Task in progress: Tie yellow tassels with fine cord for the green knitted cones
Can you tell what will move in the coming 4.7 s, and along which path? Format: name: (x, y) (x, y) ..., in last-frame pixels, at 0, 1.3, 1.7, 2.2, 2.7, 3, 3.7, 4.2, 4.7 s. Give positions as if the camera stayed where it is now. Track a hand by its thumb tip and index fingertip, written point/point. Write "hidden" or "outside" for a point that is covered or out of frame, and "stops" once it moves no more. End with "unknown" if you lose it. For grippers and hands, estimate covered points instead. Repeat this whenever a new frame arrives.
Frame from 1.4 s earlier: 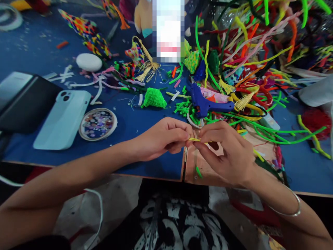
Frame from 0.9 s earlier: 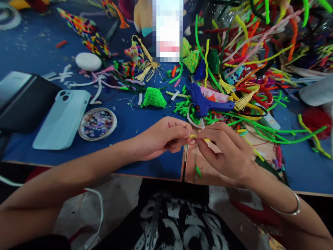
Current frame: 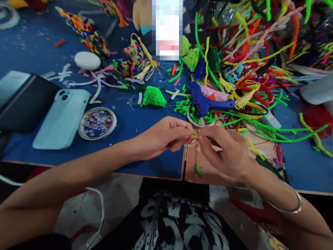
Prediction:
left hand: (194, 135)/(186, 144) (192, 133)/(184, 141) (190, 136)/(182, 141) (191, 135)/(183, 142) (189, 136)/(186, 144) (192, 137)/(191, 146) (192, 137)/(193, 147) (194, 140)/(193, 150) (193, 132)/(195, 137)
right hand: (203, 137)/(199, 142) (200, 137)/(199, 141) (198, 139)/(202, 141) (196, 139)/(194, 139) (197, 135)/(197, 139) (201, 135)/(197, 138) (199, 140)/(198, 139) (199, 140)/(196, 140) (200, 135)/(197, 138)

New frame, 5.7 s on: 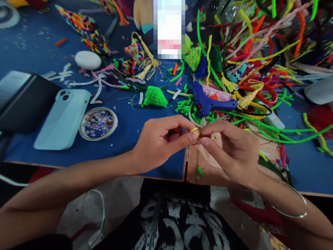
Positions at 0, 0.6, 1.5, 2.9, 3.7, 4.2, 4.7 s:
small yellow tassel with fine cord: (196, 132) (194, 132) (199, 136) (198, 138) (200, 139) (195, 136) (199, 148)
left hand: (198, 134)/(196, 136) (195, 135)/(192, 140) (198, 136)/(192, 141) (195, 142)/(195, 147) (201, 143)/(196, 148) (196, 139)/(192, 143) (192, 148)/(189, 152)
right hand: (201, 138)/(198, 137) (201, 139)/(198, 141) (208, 135)/(206, 144) (206, 138)/(207, 139) (202, 141)/(201, 139) (202, 137)/(198, 141) (202, 147)/(200, 150)

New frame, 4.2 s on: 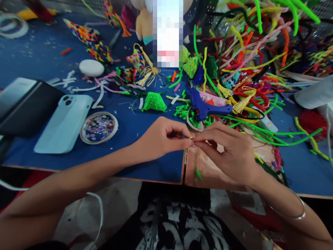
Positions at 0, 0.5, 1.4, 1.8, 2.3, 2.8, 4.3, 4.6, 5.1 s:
small yellow tassel with fine cord: (193, 139) (196, 150) (193, 153) (193, 150) (193, 148) (192, 155) (192, 160) (192, 159) (191, 155)
left hand: (194, 142)/(190, 146) (189, 150)/(186, 154) (193, 159)/(185, 158) (192, 156)/(181, 153) (194, 158)/(187, 157) (193, 164)/(186, 162) (193, 165)/(180, 160) (192, 166)/(182, 162) (192, 165)/(183, 163)
right hand: (198, 139)/(195, 143) (199, 150)/(197, 152) (195, 160)/(198, 161) (191, 158)/(193, 153) (194, 156)/(192, 155) (197, 158)/(195, 160) (194, 163)/(192, 160) (194, 162)/(193, 160) (195, 161)/(197, 163)

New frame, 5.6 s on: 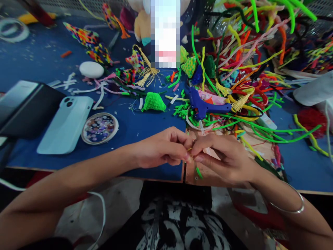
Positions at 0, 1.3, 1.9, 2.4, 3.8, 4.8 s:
small yellow tassel with fine cord: (190, 152) (192, 149) (197, 147) (195, 145) (192, 146) (194, 159)
left hand: (193, 161)/(182, 156) (191, 160)/(179, 154) (191, 152)/(182, 151) (193, 145)/(185, 149) (192, 155)/(183, 154) (193, 158)/(180, 154)
right hand: (195, 158)/(191, 158) (196, 156)/(197, 156) (193, 154)/(199, 148) (200, 143)/(202, 136) (202, 151)/(197, 154) (195, 153)/(193, 155)

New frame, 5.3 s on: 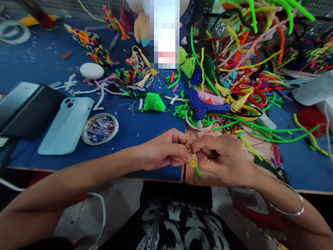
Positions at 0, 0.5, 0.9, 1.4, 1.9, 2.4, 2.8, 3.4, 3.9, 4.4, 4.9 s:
small yellow tassel with fine cord: (194, 160) (194, 159) (194, 160) (194, 164) (196, 160) (194, 161) (195, 159) (195, 159) (193, 153) (192, 153) (194, 155)

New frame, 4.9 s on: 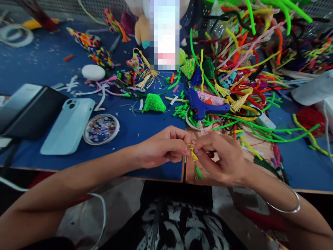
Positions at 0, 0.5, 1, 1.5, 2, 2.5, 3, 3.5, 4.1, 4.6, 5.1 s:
right hand: (198, 151)/(196, 153) (197, 154)/(198, 156) (198, 153)/(200, 155) (195, 150)/(194, 149) (194, 148)/(192, 148) (196, 149)/(192, 150) (196, 148)/(194, 152) (197, 151)/(196, 156) (196, 149)/(193, 155) (194, 147)/(193, 156) (195, 152)/(200, 160)

